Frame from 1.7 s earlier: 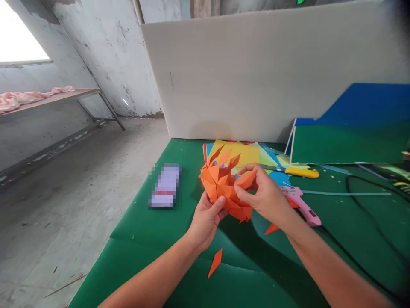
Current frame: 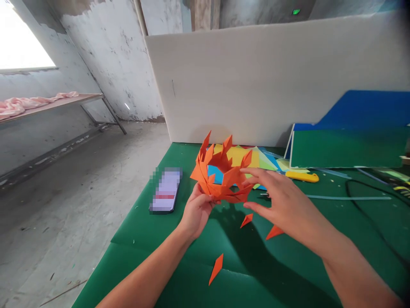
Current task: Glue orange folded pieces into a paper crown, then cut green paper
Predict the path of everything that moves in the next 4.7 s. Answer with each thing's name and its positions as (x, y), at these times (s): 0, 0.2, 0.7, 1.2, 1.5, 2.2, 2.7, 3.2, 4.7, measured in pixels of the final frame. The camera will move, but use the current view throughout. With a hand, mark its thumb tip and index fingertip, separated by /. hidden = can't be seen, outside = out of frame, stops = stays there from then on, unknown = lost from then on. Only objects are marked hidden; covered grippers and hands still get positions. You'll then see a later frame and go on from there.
orange paper crown: (222, 175) (230, 173) (227, 176) stops
pink hot glue gun: (294, 204) (294, 204) (294, 204) (296, 201) (296, 200) (297, 191) (281, 206) (271, 210) (270, 210)
small orange folded paper piece: (217, 268) (217, 268) (217, 268) (217, 268) (219, 265) (226, 237) (230, 219) (233, 223) (232, 223)
left hand: (215, 196)/(212, 182) (215, 192)/(212, 177) (213, 198)/(207, 185) (230, 282)/(228, 255) (224, 280)/(226, 260) (232, 254)/(233, 258) (230, 209)/(224, 212) (231, 211)/(225, 215) (231, 211)/(224, 216)
right hand: (246, 199)/(240, 172) (252, 192)/(240, 175) (285, 203)/(285, 197) (296, 213)/(300, 207) (302, 210)/(300, 211) (298, 207)/(297, 198) (279, 222)/(284, 209) (273, 224)/(278, 214) (277, 224)/(275, 213)

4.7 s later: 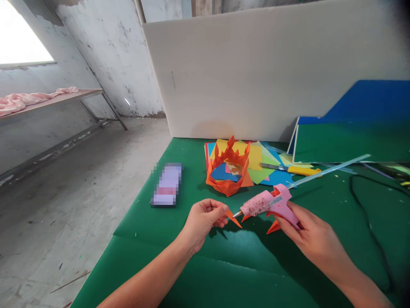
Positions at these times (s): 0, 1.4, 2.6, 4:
pink hot glue gun: (272, 203) (274, 203) (299, 189) (299, 204)
small orange folded paper piece: (233, 217) (227, 212) (225, 208) (226, 213)
left hand: (232, 205)/(225, 210) (227, 202)/(220, 207) (223, 198)/(219, 201) (228, 207)/(220, 203)
right hand: (278, 218)/(277, 208) (282, 219)/(280, 209) (303, 206)/(303, 206) (227, 200)/(226, 206)

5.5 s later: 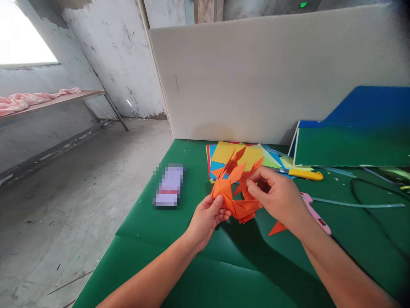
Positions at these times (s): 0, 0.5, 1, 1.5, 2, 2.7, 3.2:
orange paper crown: (236, 188) (234, 188) (234, 188) (233, 188) (234, 189) (234, 188) (242, 177)
small orange folded paper piece: (243, 187) (238, 193) (236, 196) (235, 197) (234, 196) (234, 194) hidden
left hand: (225, 195)/(225, 199) (223, 195)/(224, 201) (223, 195)/(225, 201) (222, 196)/(225, 198) (221, 195)/(225, 198) (222, 196)/(225, 196) (215, 188)/(219, 190)
right hand: (247, 182)/(251, 188) (242, 188)/(248, 195) (242, 190)/(248, 198) (241, 192)/(246, 198) (233, 201)/(234, 187) (234, 199)/(233, 184) (244, 198)/(235, 183)

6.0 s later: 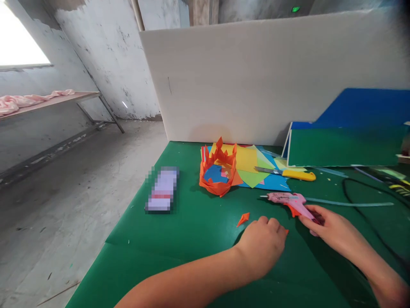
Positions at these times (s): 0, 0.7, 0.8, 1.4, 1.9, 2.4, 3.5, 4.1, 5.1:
pink hot glue gun: (291, 203) (300, 197) (296, 200) (287, 205) (287, 205) (287, 205) (289, 206) (291, 205) (304, 195)
large orange folded paper piece: (286, 231) (250, 213) (249, 211) (246, 211) (244, 210) (243, 210) (243, 208) (239, 204) (238, 202)
left hand: (278, 245)/(277, 236) (254, 205)/(245, 207) (251, 201)/(240, 207) (245, 198)/(241, 205) (244, 197)/(240, 203) (243, 197)/(239, 204) (244, 195)/(238, 203) (239, 192)/(235, 199) (236, 189)/(233, 196)
right hand: (299, 215)/(300, 213) (296, 213)/(301, 215) (288, 215)/(300, 217) (286, 217)/(299, 226) (288, 218)/(298, 225) (285, 220)/(300, 226) (288, 218)/(302, 226) (290, 218)/(303, 225) (305, 206)/(308, 217)

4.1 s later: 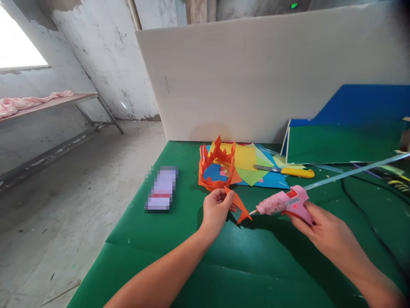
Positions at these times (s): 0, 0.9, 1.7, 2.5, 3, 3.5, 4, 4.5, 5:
orange paper crown: (217, 169) (217, 169) (217, 169) (215, 172) (215, 177) (216, 181) (218, 185) stops
pink hot glue gun: (288, 202) (301, 192) (288, 208) stops
large orange folded paper piece: (238, 202) (236, 200) (238, 222) (230, 194) (239, 198) (238, 201) (240, 173) (230, 182) (228, 183)
left hand: (237, 190)/(233, 197) (234, 187)/(231, 194) (240, 212)/(232, 207) (216, 195)/(212, 194) (213, 190)/(216, 180) (215, 192)/(217, 182) (219, 197)/(220, 187) stops
right hand: (288, 215)/(301, 222) (303, 203)/(307, 214) (270, 206)/(264, 205) (227, 178)/(225, 182) (238, 175)/(232, 180) (233, 178)/(231, 186) (249, 163)/(250, 166) (235, 174)/(236, 178) (233, 176)/(234, 181)

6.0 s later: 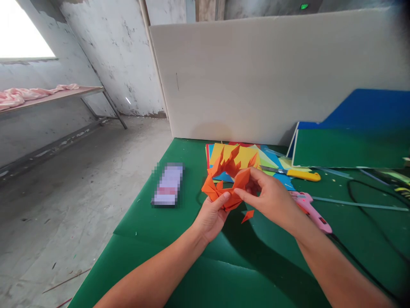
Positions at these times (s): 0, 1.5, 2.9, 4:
orange paper crown: (229, 181) (229, 181) (234, 181) (241, 171)
left hand: (230, 191)/(232, 184) (231, 193)/(234, 184) (225, 188)/(229, 181) (217, 180)/(215, 183)
right hand: (236, 190)/(238, 185) (237, 188)/(231, 177) (235, 191)/(236, 177) (305, 212)/(308, 211)

